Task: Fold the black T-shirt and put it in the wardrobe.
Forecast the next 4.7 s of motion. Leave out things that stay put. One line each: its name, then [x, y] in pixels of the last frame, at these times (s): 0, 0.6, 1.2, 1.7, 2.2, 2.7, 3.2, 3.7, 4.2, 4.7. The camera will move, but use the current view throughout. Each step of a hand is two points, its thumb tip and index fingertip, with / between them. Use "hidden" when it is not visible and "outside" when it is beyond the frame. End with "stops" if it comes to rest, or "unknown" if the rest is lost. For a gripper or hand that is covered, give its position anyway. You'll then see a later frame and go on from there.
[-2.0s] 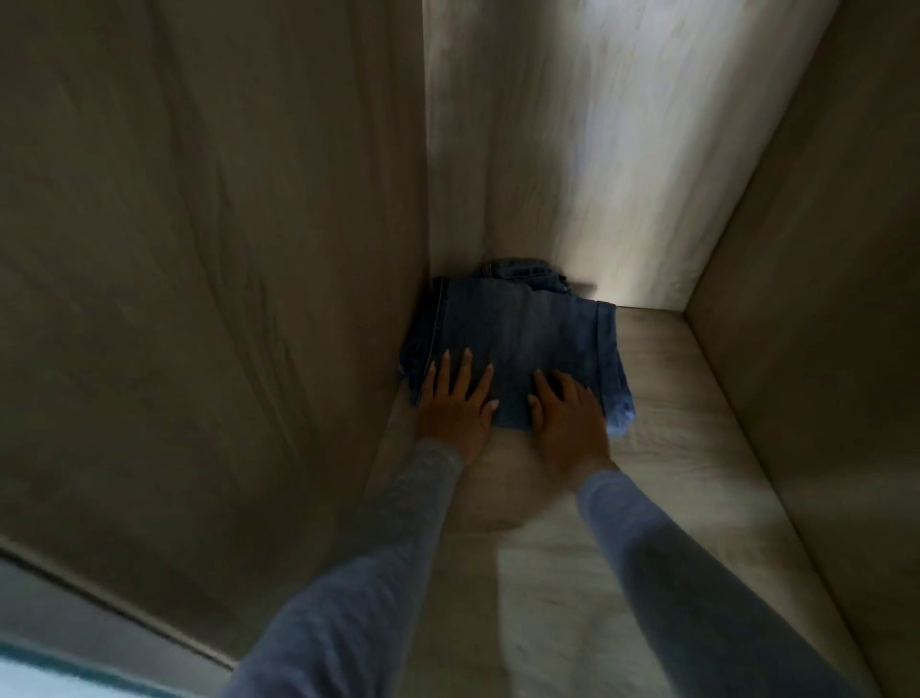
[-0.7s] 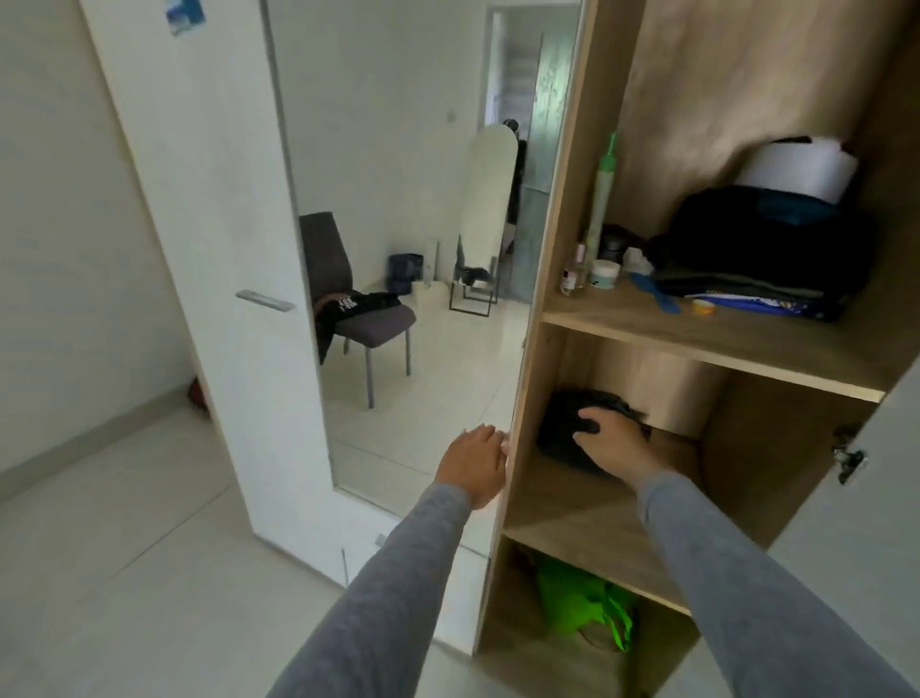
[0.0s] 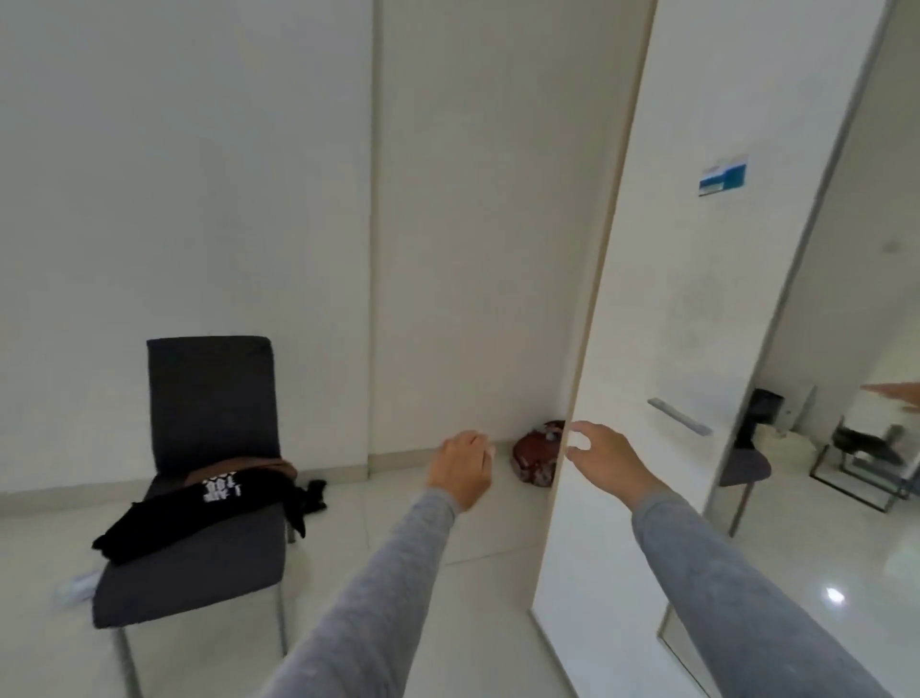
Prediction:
black T-shirt with cat print: [204, 507] [204, 507] [204, 507] [204, 507] [204, 501] [197, 512] [190, 472] [129, 385] [138, 329] [153, 322]
left hand: [490, 446]/[483, 447] [308, 395]/[305, 392] [192, 387]/[189, 389] [247, 418]/[247, 421] [251, 487]/[253, 481] [242, 493]/[246, 492] [200, 440]/[213, 439] [138, 340]/[147, 340] [150, 306]/[150, 306] [176, 280]/[186, 277]
right hand: [570, 448]/[568, 428] [376, 370]/[375, 358] [261, 370]/[263, 367] [285, 410]/[289, 411] [280, 473]/[287, 478] [276, 491]/[284, 497] [231, 439]/[236, 445] [174, 348]/[182, 349] [169, 280]/[166, 282] [188, 260]/[191, 267]

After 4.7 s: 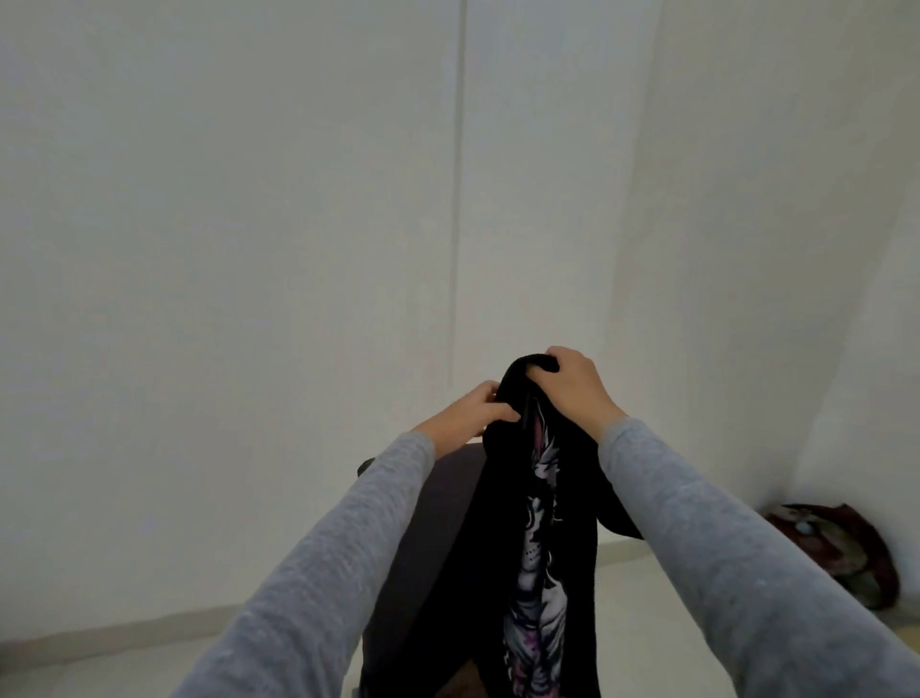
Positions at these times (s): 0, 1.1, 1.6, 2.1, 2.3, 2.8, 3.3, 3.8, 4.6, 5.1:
black T-shirt with cat print: [529, 540] [420, 518] [424, 549] [449, 537] [467, 540] [410, 539] [405, 548] [374, 585] [390, 548] [440, 571]
left hand: [522, 413]/[522, 397] [410, 384]/[388, 364] [448, 369]/[452, 376] [397, 449]/[395, 463] [398, 424]/[409, 419] [421, 431]/[388, 427] [350, 437]/[335, 441] [333, 404]/[330, 411] [369, 385]/[344, 394] [362, 462]/[361, 450]
right hand: [530, 365]/[539, 379] [542, 375]/[535, 360] [461, 444]/[456, 393] [484, 362]/[484, 373] [436, 421]/[461, 385] [503, 357]/[510, 368] [514, 360]/[511, 386] [444, 452]/[460, 410] [524, 380]/[506, 381] [572, 406]/[559, 406]

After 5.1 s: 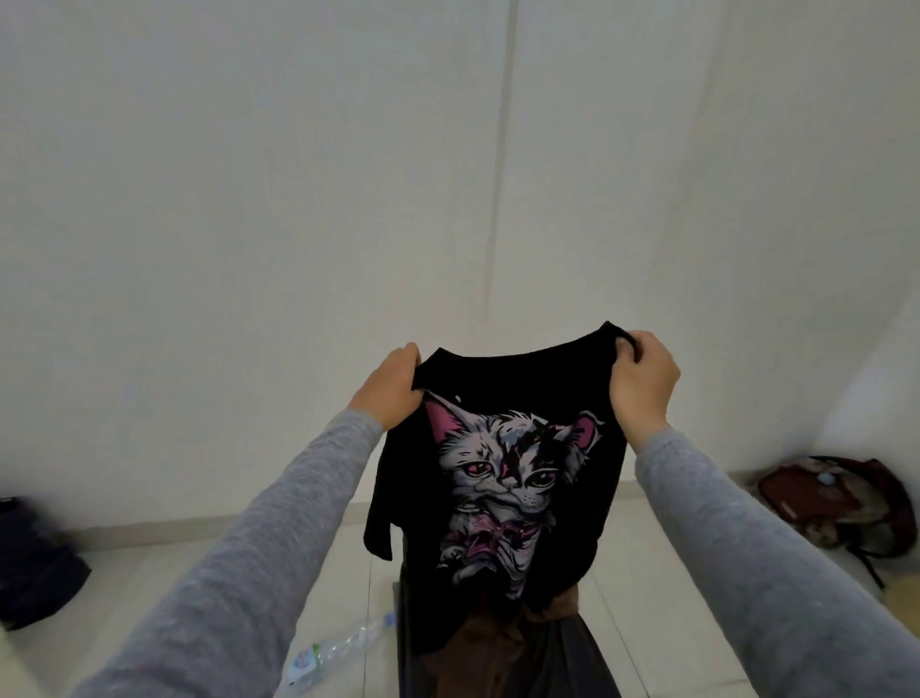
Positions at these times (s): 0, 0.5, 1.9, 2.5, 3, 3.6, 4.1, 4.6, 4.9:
black T-shirt with cat print: [497, 482] [566, 497] outside outside outside outside [520, 668] [510, 689] [510, 696]
left hand: [416, 386]/[415, 374] [460, 334]/[463, 346] [509, 548]/[464, 556] outside outside [423, 647]/[419, 656] [418, 568]/[417, 573] [418, 586]/[413, 590] [430, 613]/[423, 589]
right hand: [628, 341]/[613, 340] [737, 335]/[717, 333] outside outside outside [683, 630]/[664, 623] [582, 549]/[581, 558] [566, 572]/[566, 566] [565, 637]/[573, 619]

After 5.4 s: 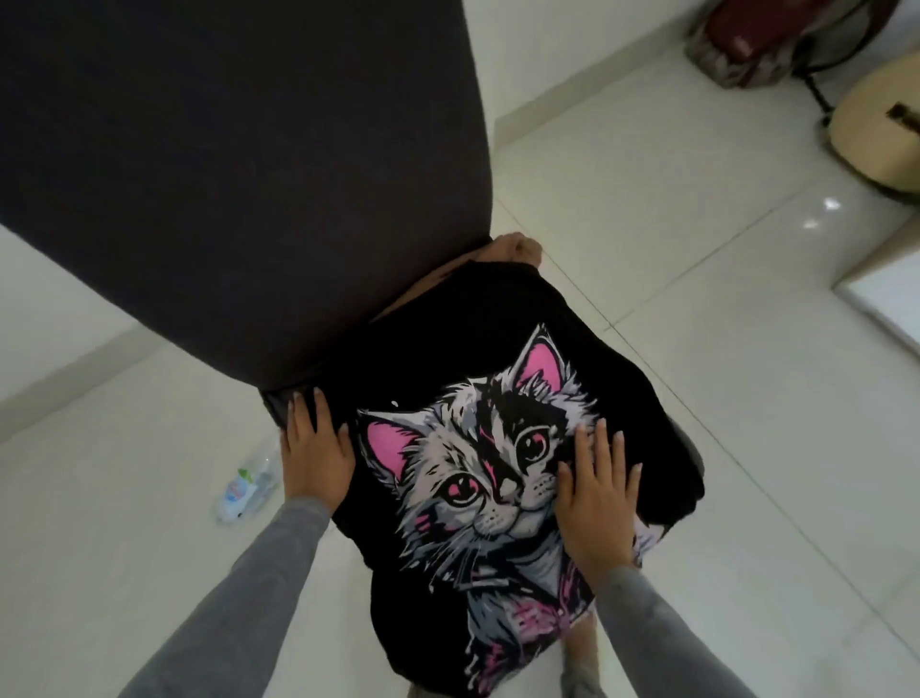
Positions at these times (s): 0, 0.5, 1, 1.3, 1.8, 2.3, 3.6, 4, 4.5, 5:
black T-shirt with cat print: [489, 475] [500, 481] [485, 474] [487, 471] [479, 478] [469, 494] [505, 479] [540, 465] [517, 435] [529, 438]
left hand: [340, 431]/[315, 396] [343, 437]/[321, 398] [307, 460]/[292, 435] [307, 475]/[311, 470] [330, 487]/[290, 461] [291, 501]/[286, 509] [354, 344]/[360, 348] [463, 299]/[460, 308] [391, 363]/[353, 365] [467, 363]/[477, 347]
right hand: [567, 461]/[587, 426] [577, 585]/[616, 561] [505, 678]/[471, 665] [483, 690]/[440, 670] outside outside/[455, 685] outside [695, 695]/[702, 690] [551, 643]/[548, 643] [603, 626]/[618, 631]

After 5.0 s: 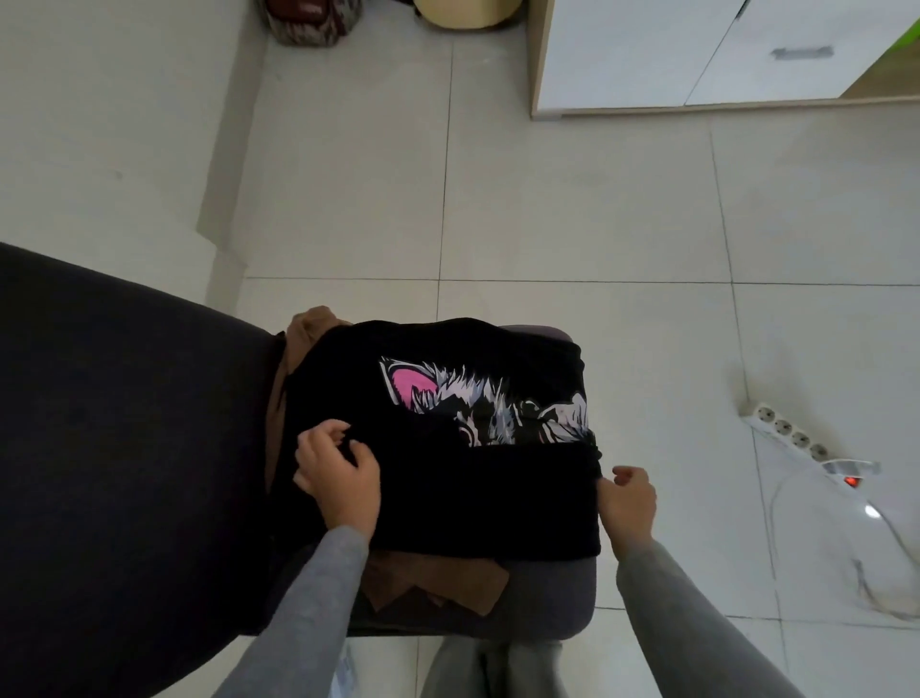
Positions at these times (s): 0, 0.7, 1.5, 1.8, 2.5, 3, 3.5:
black T-shirt with cat print: [446, 439] [466, 433] [473, 428] [478, 429] [468, 431] [452, 465] [451, 471]
left hand: [353, 447]/[346, 431] [512, 336]/[505, 319] [470, 327]/[468, 315] [429, 316]/[424, 308] [383, 331]/[381, 319] [320, 477]/[338, 426] [378, 475]/[330, 439]
right hand: [601, 484]/[612, 474] [574, 352]/[558, 338] [570, 365]/[577, 363] [628, 355]/[619, 356] [677, 384]/[672, 372] [698, 482]/[688, 472] [627, 515]/[634, 496]

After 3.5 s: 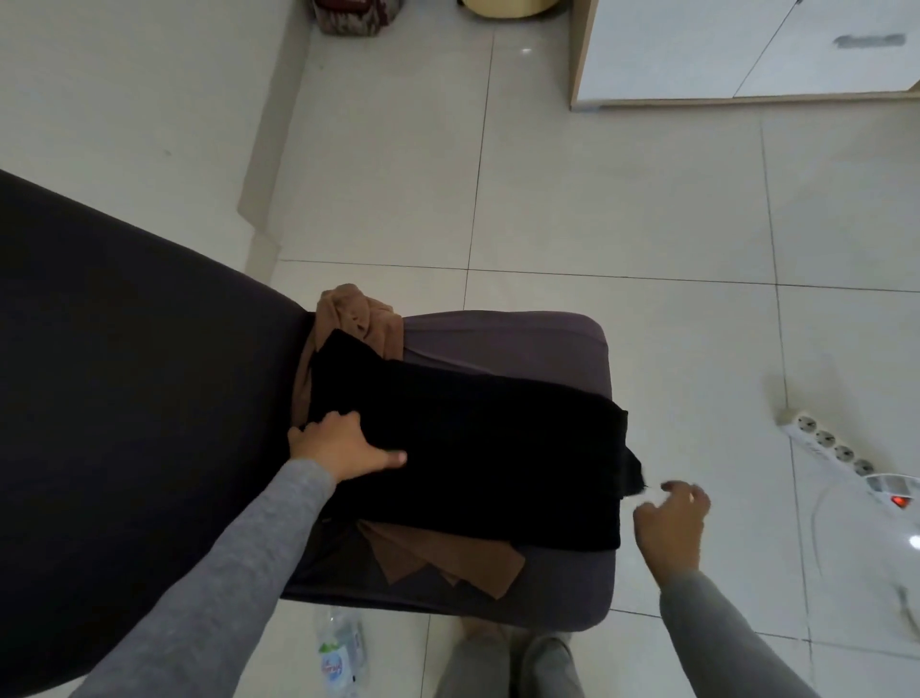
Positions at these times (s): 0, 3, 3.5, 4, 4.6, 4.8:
black T-shirt with cat print: [471, 453] [413, 441] [401, 450] [419, 442] stops
right hand: [652, 511]/[660, 493] [364, 462]/[333, 419] [368, 377]/[365, 348] [379, 348]/[378, 352] [470, 443]/[459, 410] [491, 437]/[463, 398]

